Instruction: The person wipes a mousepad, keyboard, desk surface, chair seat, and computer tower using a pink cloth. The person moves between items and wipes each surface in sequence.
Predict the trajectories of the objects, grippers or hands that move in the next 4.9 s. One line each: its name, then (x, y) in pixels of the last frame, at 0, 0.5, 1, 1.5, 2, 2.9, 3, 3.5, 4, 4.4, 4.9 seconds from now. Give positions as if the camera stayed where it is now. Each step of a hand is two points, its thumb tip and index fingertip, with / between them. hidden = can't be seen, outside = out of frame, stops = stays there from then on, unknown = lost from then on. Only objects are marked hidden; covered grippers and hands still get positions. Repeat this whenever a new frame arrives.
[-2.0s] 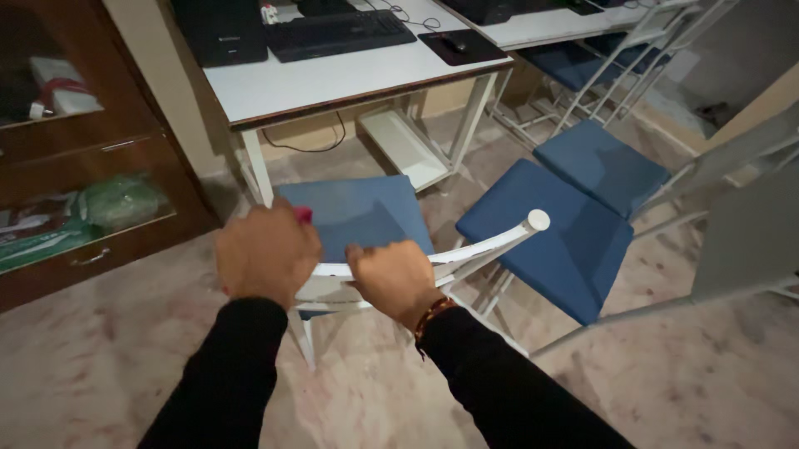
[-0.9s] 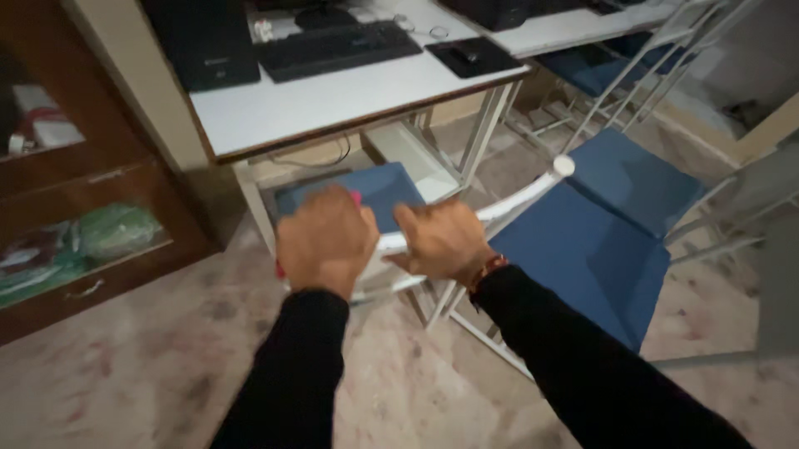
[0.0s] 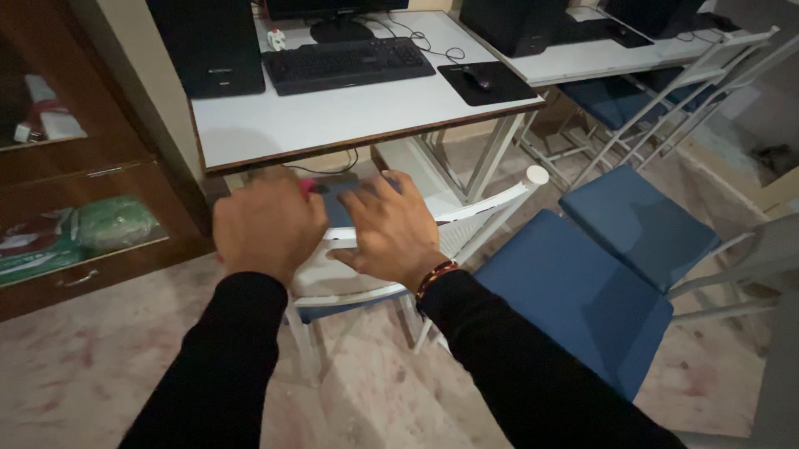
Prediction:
pink cloth: (307, 186) (315, 204) (324, 224) (354, 252) (243, 246) (268, 256) (264, 254) (243, 238) (357, 245) (373, 259) (375, 235)
white chair with blue seat: (362, 249) (361, 250) (351, 245) (353, 243) (354, 242) (354, 242) (355, 242) (344, 244) (341, 243) (348, 243) (349, 269)
left hand: (311, 192)/(289, 200) (315, 212)/(296, 214) (323, 234)/(307, 231) (335, 288)/(336, 247) (324, 260)/(331, 257) (349, 264)/(354, 261) (346, 266)/(353, 263) (331, 257)/(340, 251) (329, 257)/(341, 244) (351, 272)/(362, 252) (381, 264)/(377, 245)
right hand: (332, 256)/(344, 195) (356, 273)/(345, 228) (361, 282)/(341, 240) (389, 281)/(390, 277) (371, 279)/(376, 257) (390, 279)/(397, 263) (391, 280)/(398, 260) (375, 272)/(383, 248) (364, 282)/(362, 247) (384, 288)/(365, 235) (383, 292)/(363, 228)

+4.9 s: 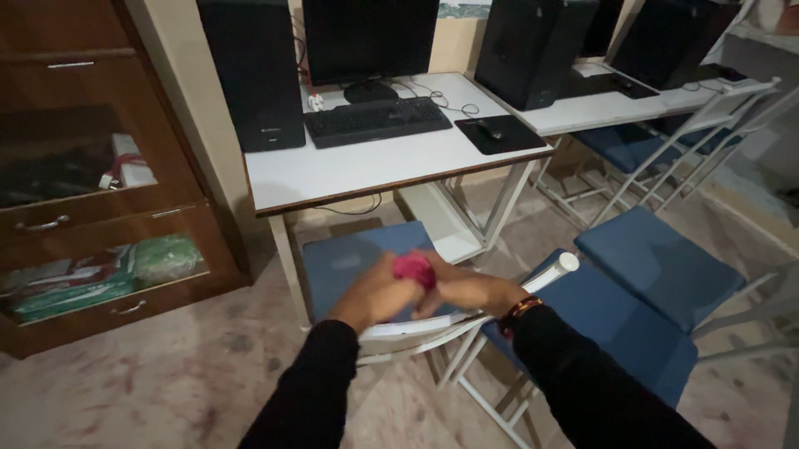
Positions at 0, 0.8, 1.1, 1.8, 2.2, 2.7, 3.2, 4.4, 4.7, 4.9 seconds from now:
pink cloth: (413, 268) (333, 203) (316, 203) (324, 245) (329, 288) (357, 210) (421, 145) (460, 122) (445, 129) (428, 137)
left hand: (419, 291)/(414, 277) (317, 224)/(323, 195) (296, 225)/(304, 199) (329, 259)/(304, 239) (333, 295)/(312, 282) (350, 224)/(343, 199) (418, 157)/(413, 140) (452, 129)/(453, 116) (439, 138)/(438, 124) (428, 151)/(420, 131)
right hand: (421, 312)/(403, 263) (351, 237)/(363, 191) (335, 241)/(348, 192) (339, 251)/(337, 204) (350, 266)/(344, 224) (381, 241)/(374, 188) (452, 186)/(439, 131) (481, 140)/(469, 99) (470, 143)/(451, 106) (445, 153)/(433, 115)

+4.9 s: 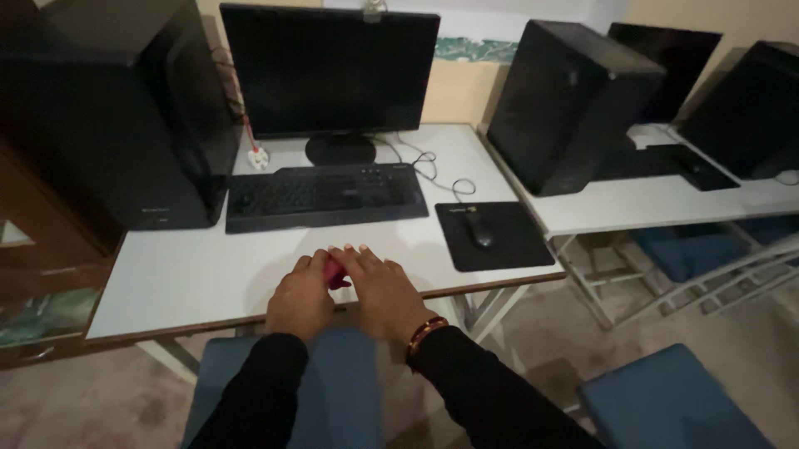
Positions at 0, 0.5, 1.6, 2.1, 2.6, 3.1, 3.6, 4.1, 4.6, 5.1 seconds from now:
pink cloth: (335, 272) (281, 328) (256, 405) (242, 414) (233, 421) (266, 376) (294, 348) (271, 324) (237, 357) outside
white chair with blue seat: (293, 405) (293, 405) (293, 405) (293, 405) (293, 405) (335, 407) (332, 405) (315, 424) stops
left hand: (329, 295)/(325, 260) (285, 341)/(277, 309) (244, 422)/(246, 400) (241, 422)/(225, 413) (247, 418)/(247, 426) (278, 382)/(260, 385) (290, 355)/(282, 348) (258, 333)/(253, 319) (212, 379)/(214, 348) outside
right hand: (347, 310)/(335, 250) (308, 348)/(296, 300) (277, 440)/(270, 383) outside/(251, 390) outside/(248, 398) (292, 408)/(284, 361) (308, 387)/(302, 346) (288, 372)/(278, 328) (256, 429)/(253, 361) outside

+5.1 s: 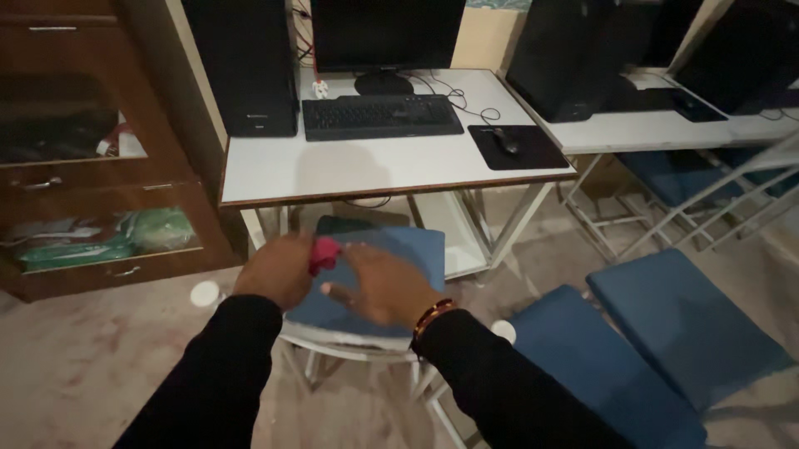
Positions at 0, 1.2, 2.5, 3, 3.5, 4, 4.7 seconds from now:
pink cloth: (323, 253) (363, 309) (399, 238) (405, 259) (419, 263) (418, 258) (412, 188)
white chair with blue seat: (365, 306) (383, 295) (387, 268) (391, 266) (395, 270) (397, 264) (404, 226)
left hand: (307, 269)/(307, 243) (353, 331)/(362, 319) (392, 260)/(393, 240) (401, 279)/(402, 264) (404, 281)/(404, 271) (398, 268)/(407, 260) (398, 206)/(403, 189)
right hand: (323, 290)/(345, 242) (428, 337)/(421, 324) (446, 253)/(441, 241) (444, 279)/(444, 255) (452, 276)/(453, 271) (458, 267)/(459, 260) (442, 198)/(436, 174)

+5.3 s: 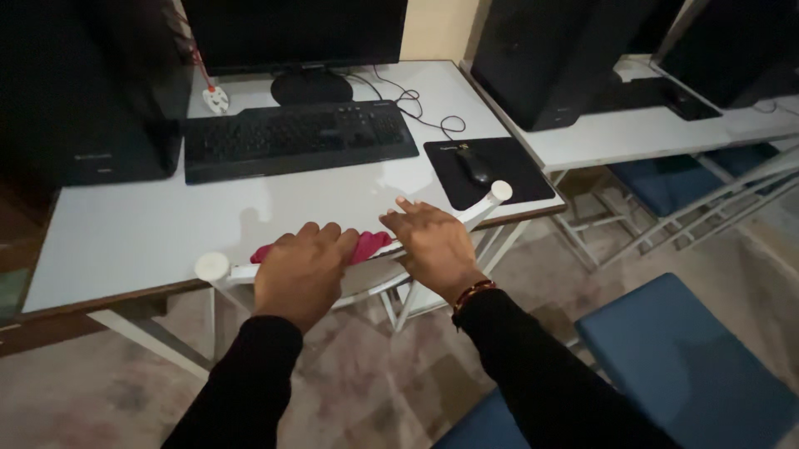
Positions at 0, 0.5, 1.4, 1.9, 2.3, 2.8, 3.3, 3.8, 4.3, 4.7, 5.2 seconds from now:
pink cloth: (343, 246) (367, 235) (303, 248) (320, 252) (336, 237) (431, 214) (419, 224) (411, 235) (413, 228) (438, 214) (406, 153)
white chair with blue seat: (350, 277) (349, 278) (365, 285) (375, 287) (376, 272) (378, 273) (356, 274) (356, 280) (362, 283) (354, 288) (362, 274)
left hand: (335, 262)/(346, 248) (389, 256)/(347, 228) (402, 242)/(389, 229) (409, 233)/(398, 220) (378, 229)/(366, 219) (394, 233)/(382, 241) (366, 202)/(357, 239) (369, 215)/(358, 243) (391, 231)/(372, 244) (379, 225)/(364, 242) (377, 174)/(360, 145)
right hand: (404, 251)/(384, 216) (393, 252)/(391, 229) (391, 277)/(386, 221) (391, 243)/(388, 208) (369, 270)/(366, 201) (459, 229)/(456, 199) (427, 242)/(436, 207) (405, 253)/(412, 223) (409, 228)/(423, 227) (426, 218)/(444, 221) (416, 177)/(418, 133)

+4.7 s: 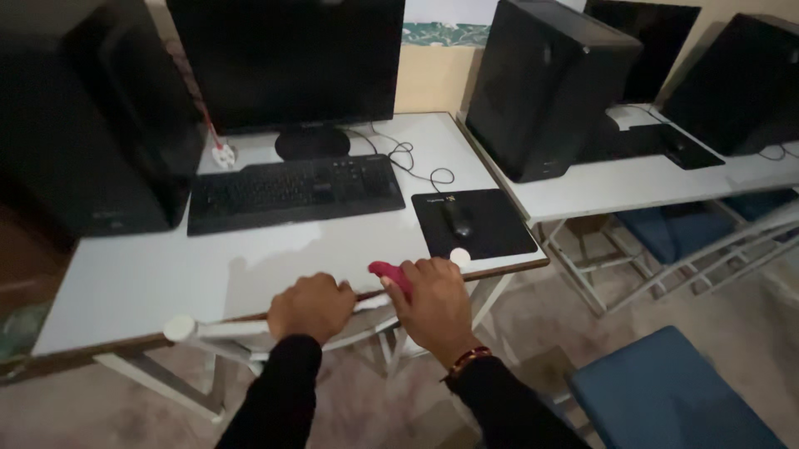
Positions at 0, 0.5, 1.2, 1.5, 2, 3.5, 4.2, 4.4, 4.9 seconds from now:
pink cloth: (392, 276) (365, 219) (351, 141) (363, 98) (395, 65) outside outside (565, 2) (531, 5)
white chair with blue seat: (325, 339) (336, 324) (336, 324) hidden hidden hidden hidden hidden hidden
left hand: (343, 283)/(332, 297) (346, 233)/(334, 205) (345, 169)/(343, 124) (358, 123)/(353, 80) (390, 93)/(386, 52) outside outside outside (558, 3)/outside
right hand: (380, 280)/(399, 282) (373, 241)/(376, 201) (375, 157)/(361, 117) (383, 105)/(373, 71) (408, 82)/(400, 41) (515, 2)/outside outside outside outside

